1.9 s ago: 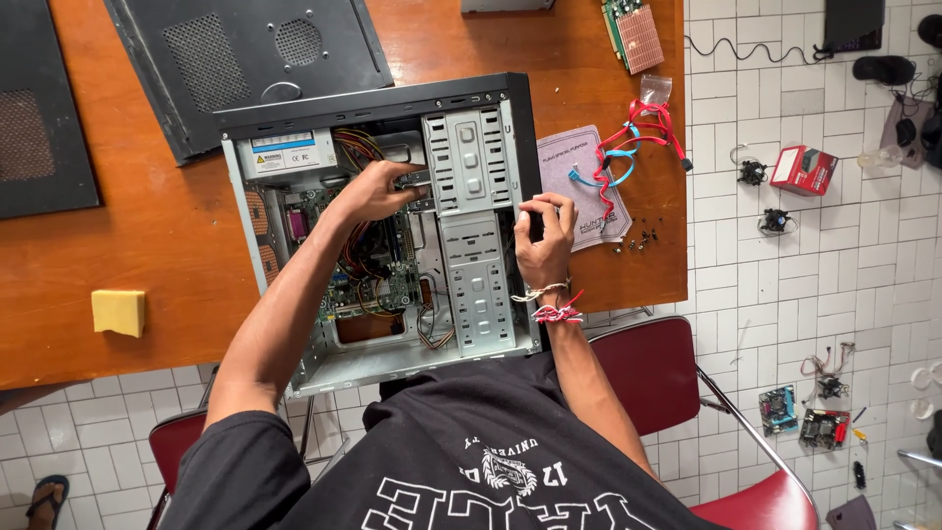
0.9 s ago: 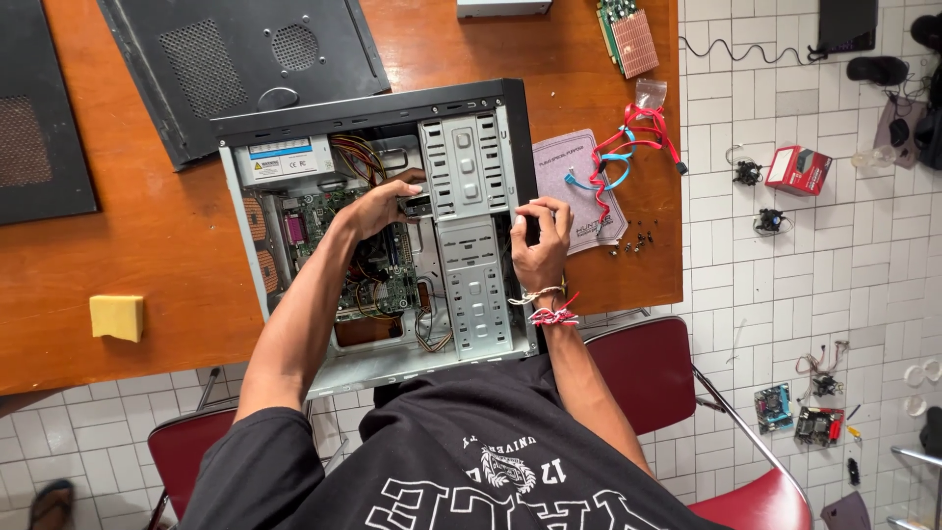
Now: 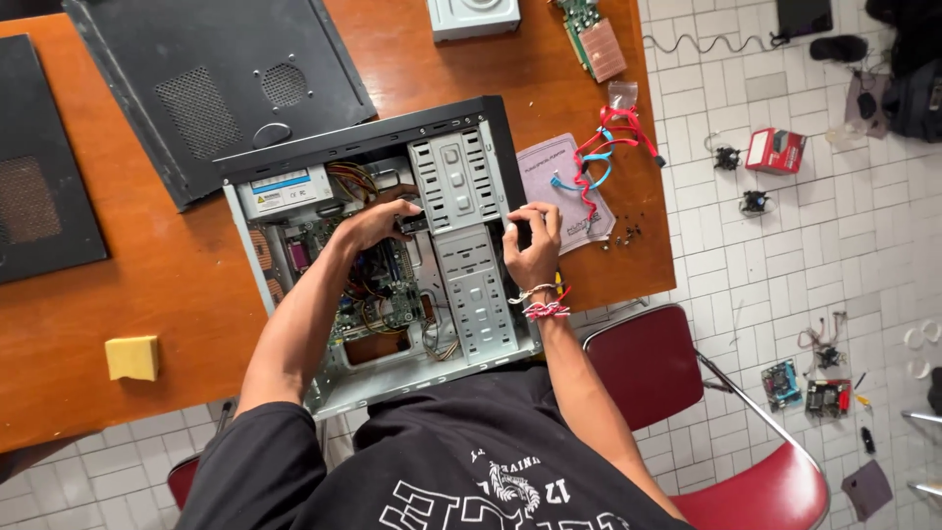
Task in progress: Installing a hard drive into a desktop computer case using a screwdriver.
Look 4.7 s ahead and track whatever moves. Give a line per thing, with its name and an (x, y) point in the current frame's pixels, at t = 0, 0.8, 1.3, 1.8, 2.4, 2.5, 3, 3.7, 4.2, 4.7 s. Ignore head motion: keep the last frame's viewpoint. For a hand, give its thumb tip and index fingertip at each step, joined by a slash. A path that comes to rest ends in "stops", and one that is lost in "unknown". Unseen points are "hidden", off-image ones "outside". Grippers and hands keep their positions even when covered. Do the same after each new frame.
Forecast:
hard drive: (412, 222) (411, 207) (409, 204) (411, 210) (408, 209) (409, 208) (402, 214) (377, 308) (402, 289) (412, 302)
left hand: (412, 213)/(419, 195) (408, 213)/(415, 201) (407, 215)/(414, 205) (404, 219)/(412, 207) (419, 210)/(420, 193) (421, 208)/(421, 196) (402, 202)/(400, 198) (349, 322)/(370, 310) (376, 302)/(392, 289) (400, 316)/(408, 297)
right hand: (511, 226)/(512, 222) (519, 226)/(516, 223) (519, 228)/(516, 221) (500, 237)/(526, 187) (504, 234)/(526, 190) (504, 235)/(526, 191) (505, 236)/(527, 192) (502, 240)/(523, 203) (514, 236)/(527, 215) (515, 236)/(526, 215)

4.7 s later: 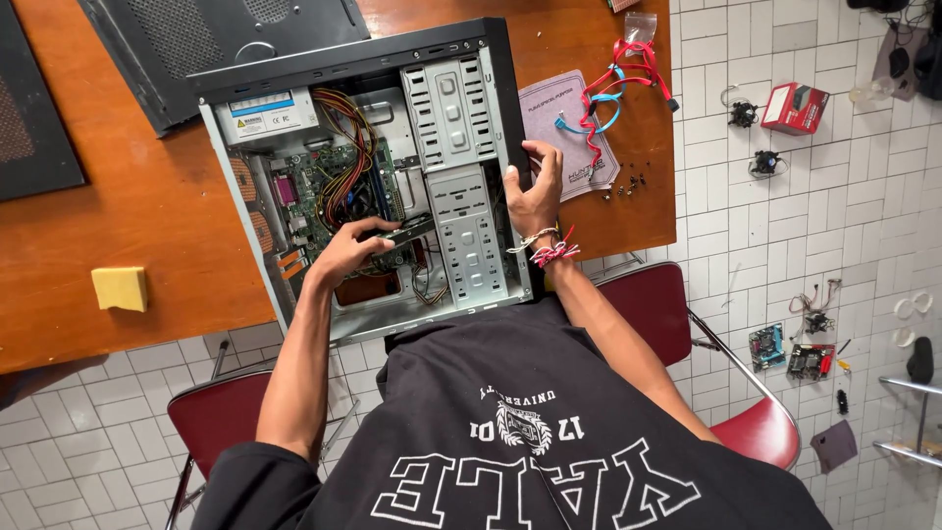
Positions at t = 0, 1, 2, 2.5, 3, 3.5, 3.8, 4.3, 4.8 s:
hard drive: (400, 234) (402, 246) (402, 259) (414, 267) (425, 274) (432, 270) stops
left hand: (387, 248)/(396, 229) (389, 260)/(404, 234) (385, 280)/(403, 247) (403, 285)/(416, 258) (414, 292)/(426, 266) (427, 283)/(439, 257) (430, 283)/(443, 260) (440, 275)/(441, 269) (448, 275)/(441, 270)

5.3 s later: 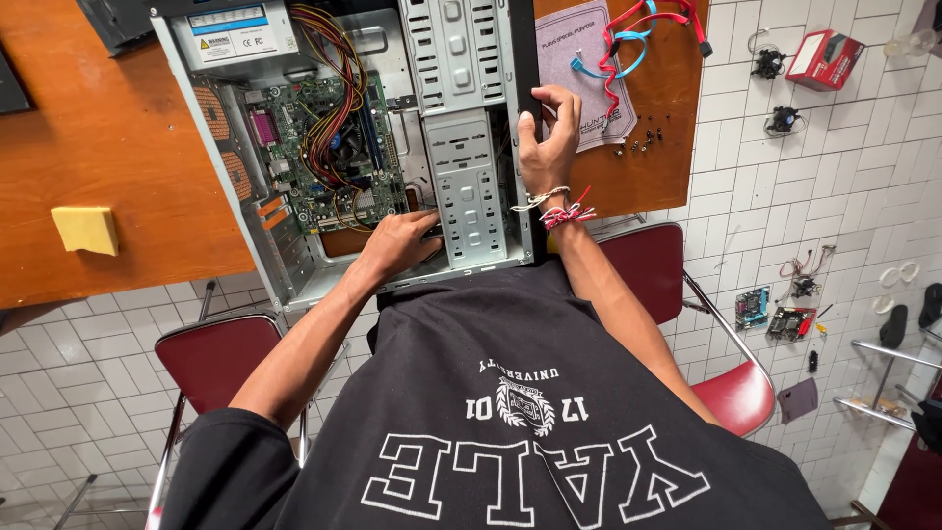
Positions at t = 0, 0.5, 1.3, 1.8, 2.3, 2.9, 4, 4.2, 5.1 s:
hard drive: (431, 231) (429, 232) (424, 232) (432, 235) (433, 231) (435, 233) (430, 229) (421, 233) (400, 211)
left hand: (435, 238)/(441, 215) (434, 240)/(435, 215) (411, 245)/(424, 217) (419, 239)/(434, 218) (424, 240)/(435, 217) (430, 236)/(437, 223) (420, 240)/(434, 214) (404, 241)/(420, 218) (373, 228)/(384, 200)

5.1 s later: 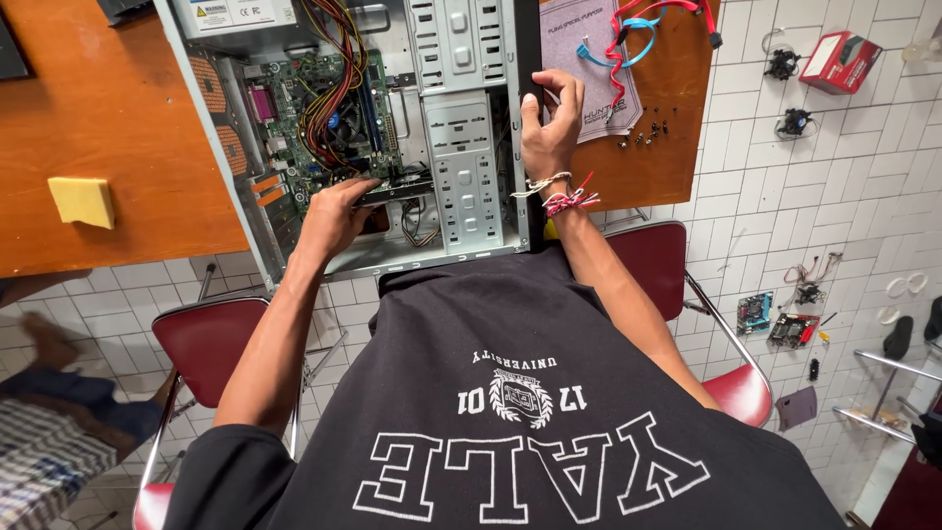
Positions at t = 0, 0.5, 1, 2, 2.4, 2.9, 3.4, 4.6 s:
hard drive: (395, 191) (399, 188) (413, 186) (425, 184) (425, 184) (425, 183) (426, 183) (411, 182)
left hand: (367, 208)/(379, 180) (371, 202)/(383, 173) (410, 197)/(420, 170) (422, 189)/(427, 182) (421, 190)/(427, 180) (421, 187)/(428, 179) (428, 186)/(433, 177) (398, 195)/(404, 177)

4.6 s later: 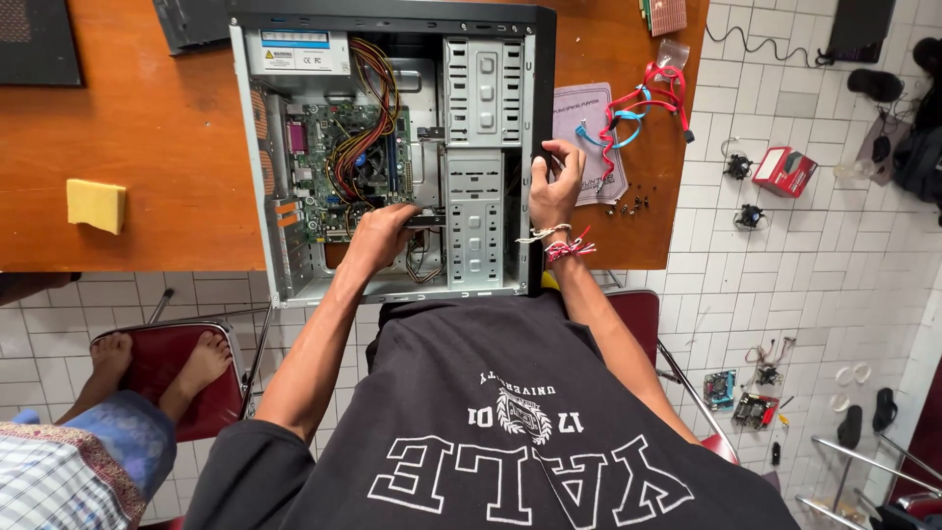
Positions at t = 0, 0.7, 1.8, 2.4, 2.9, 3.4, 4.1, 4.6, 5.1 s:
hard drive: (424, 221) (398, 195) (378, 205) (385, 208) (380, 204) (395, 202) (407, 204) (407, 210) (416, 208)
left hand: (411, 231)/(419, 216) (374, 209)/(382, 193) (367, 228)/(367, 207) (370, 224)/(374, 207) (364, 225)/(368, 209) (373, 222)/(380, 206) (396, 218)/(406, 203) (400, 225)/(408, 208) (411, 221)/(424, 203)
right hand: (539, 159)/(545, 147) (538, 160)/(544, 149) (518, 166)/(553, 134) (516, 165)/(549, 134) (516, 168)/(551, 136) (517, 169)/(551, 136) (510, 174)/(546, 145) stops

